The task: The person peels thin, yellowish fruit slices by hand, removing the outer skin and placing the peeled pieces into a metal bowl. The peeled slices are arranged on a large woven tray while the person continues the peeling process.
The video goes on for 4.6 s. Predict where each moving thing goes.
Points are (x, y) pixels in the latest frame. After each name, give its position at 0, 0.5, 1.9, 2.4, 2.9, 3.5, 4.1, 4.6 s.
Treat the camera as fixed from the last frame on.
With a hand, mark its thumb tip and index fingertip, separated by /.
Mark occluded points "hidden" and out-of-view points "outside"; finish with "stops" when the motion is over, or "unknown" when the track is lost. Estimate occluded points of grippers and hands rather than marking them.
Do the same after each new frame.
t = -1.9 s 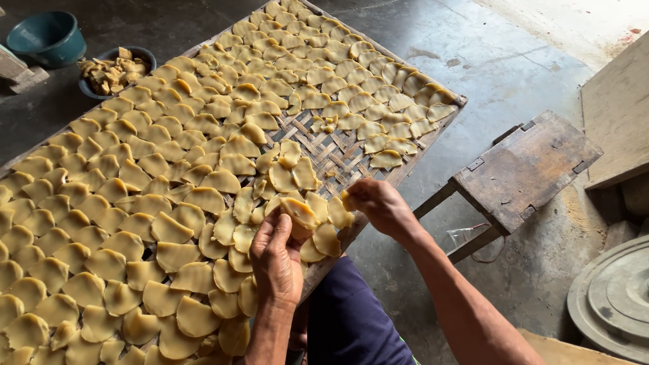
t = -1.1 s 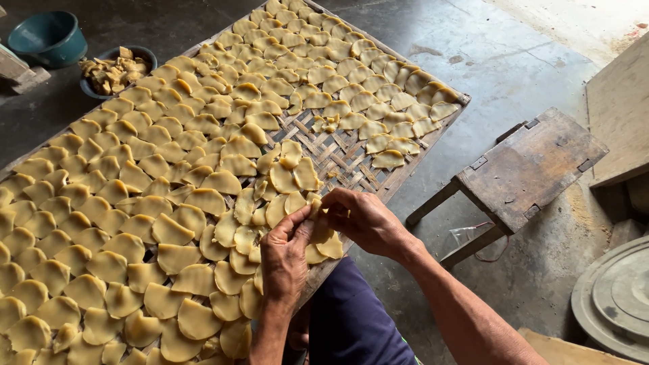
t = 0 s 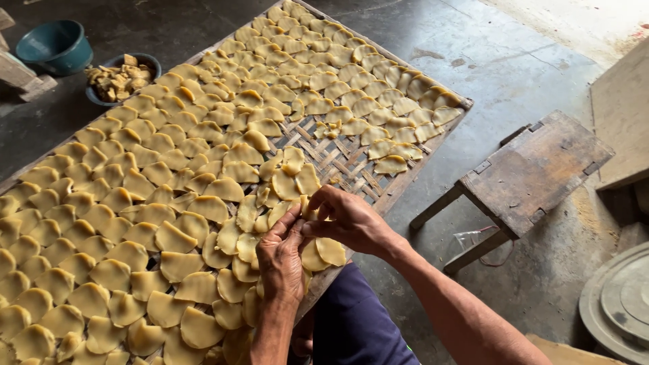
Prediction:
small stack of yellow slices: (304, 209) (314, 208) (301, 203) (310, 200) (314, 200) (326, 201) (325, 209) (331, 216)
left hand: (302, 221)/(301, 204) (306, 222)/(306, 205) (302, 216)/(295, 203) (311, 213)/(306, 204) (314, 217)/(308, 202) (333, 218)/(324, 199) (320, 222)/(315, 201) (316, 224)/(323, 208)
right hand: (307, 228)/(309, 213) (327, 214)/(323, 206) (305, 220)/(314, 210) (326, 213)/(321, 208) (326, 216)/(324, 209) (334, 216)/(332, 212) (331, 221)/(333, 218) (352, 207)/(343, 204)

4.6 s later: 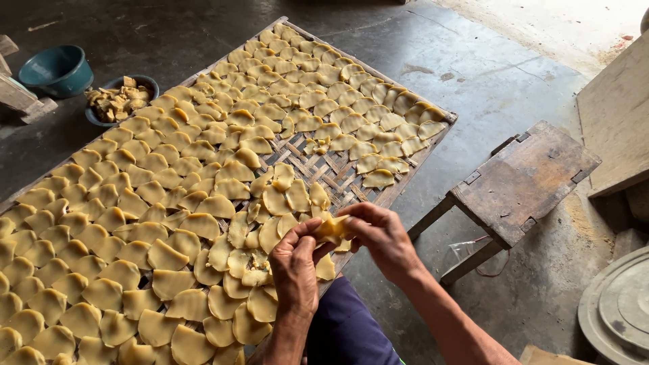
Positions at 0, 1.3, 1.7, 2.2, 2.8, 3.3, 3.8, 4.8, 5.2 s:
small stack of yellow slices: (327, 228) (331, 205) hidden hidden hidden hidden hidden hidden hidden
left hand: (311, 237)/(319, 221) (319, 210)/(316, 190) outside outside outside outside outside outside outside
right hand: (347, 219)/(338, 217) (379, 215)/(378, 207) (299, 325)/(286, 312) outside outside outside outside outside outside

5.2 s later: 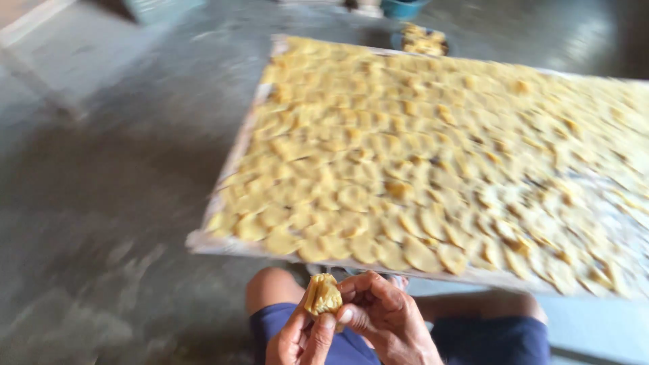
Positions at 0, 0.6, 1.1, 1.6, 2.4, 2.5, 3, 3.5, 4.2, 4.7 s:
thick clump of yellow slices: (323, 295) (508, 249) (576, 236) (574, 234) (612, 180) (620, 176) (629, 169) (621, 181) (601, 171) (626, 167)
left hand: (328, 315)/(315, 282) (498, 264)/(487, 236) (566, 250)/(557, 226) (561, 224)/(569, 229) (616, 175)/(614, 184) (622, 174)/(621, 183) (625, 180)/(618, 184) (615, 176)/(610, 186) (597, 163)/(599, 173) (631, 171)/(618, 182)
right hand: (344, 315)/(339, 296) (529, 272)/(538, 255) (606, 258)/(596, 247) (630, 248)/(613, 239) (631, 194)/(640, 197) (635, 186)/(640, 190) (644, 181)/outside (647, 188)/(643, 185) (621, 192)/(618, 190) (632, 172)/(632, 175)

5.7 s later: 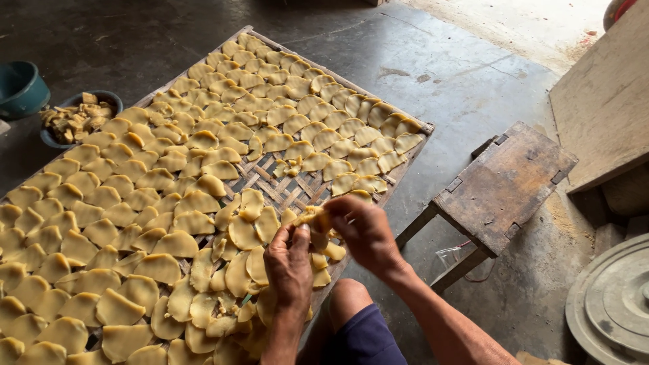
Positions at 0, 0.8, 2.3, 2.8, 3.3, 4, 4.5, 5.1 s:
thin yellow slice: hidden hidden hidden hidden (326, 209) (353, 208) hidden hidden
left hand: (305, 224)/(315, 226) (291, 223)/(300, 217) (312, 224)/(309, 215) (307, 219)/(303, 213) (282, 222)/(294, 217) (280, 223)/(290, 217) (300, 227)/(308, 222) (304, 224)/(308, 218)
right hand: (329, 216)/(325, 212) (324, 204)/(325, 186) (318, 222)/(318, 214) (313, 218)/(316, 205) (345, 203)/(335, 198) (352, 212)/(343, 207) (310, 226)/(314, 211) (312, 218)/(310, 216)

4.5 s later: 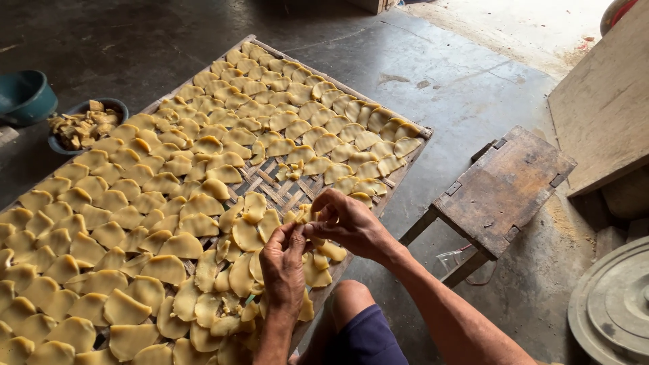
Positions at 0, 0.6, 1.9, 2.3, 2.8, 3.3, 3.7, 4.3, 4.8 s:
thick clump of yellow slices: (304, 218) (302, 217) (302, 218) (255, 219) (266, 215) (272, 210) (275, 208) (266, 208) (281, 207)
left hand: (302, 230)/(309, 225) (305, 226)/(309, 221) (286, 224)/(294, 218) (239, 226)/(244, 221) (257, 222)/(260, 216) (274, 220)/(279, 213) (278, 210)/(281, 208) (246, 208)/(257, 210) (271, 210)/(273, 205)
right hand: (311, 228)/(315, 215) (313, 221)/(311, 219) (320, 212)/(322, 209) (334, 178)/(334, 177) (295, 211)/(293, 191) (279, 215)/(283, 203) (282, 205)/(283, 201) (324, 185)/(313, 184) (295, 198)/(299, 190)

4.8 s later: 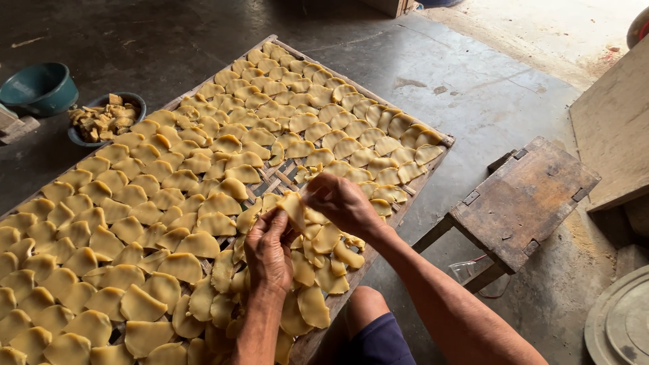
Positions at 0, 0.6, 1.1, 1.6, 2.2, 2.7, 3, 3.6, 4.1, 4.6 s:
thick clump of yellow slices: (291, 210) (291, 202) (291, 210) (277, 210) (294, 209) (301, 202) (301, 199) (307, 197) (296, 212) (275, 218)
thin yellow slice: hidden hidden hidden (326, 185) (331, 199) hidden hidden hidden hidden hidden
thin yellow slice: hidden hidden hidden hidden hidden hidden hidden hidden (321, 207) (337, 178)
left hand: (282, 212)/(283, 207) (293, 210)/(297, 208) (294, 211)/(303, 209) (264, 213)/(264, 207) (272, 210)/(281, 206) (291, 212)/(296, 210) (294, 211)/(300, 210) (298, 206)/(307, 205) (274, 211)/(283, 210) (245, 217)/(260, 209)
right hand: (306, 201)/(309, 193) (302, 208)/(301, 201) (302, 212)/(306, 206) (343, 173)/(337, 174) (336, 191)/(330, 181) (300, 213)/(311, 205) (305, 208)/(308, 202) (310, 208)/(316, 201) (335, 200)/(329, 196) (339, 176)/(335, 175)

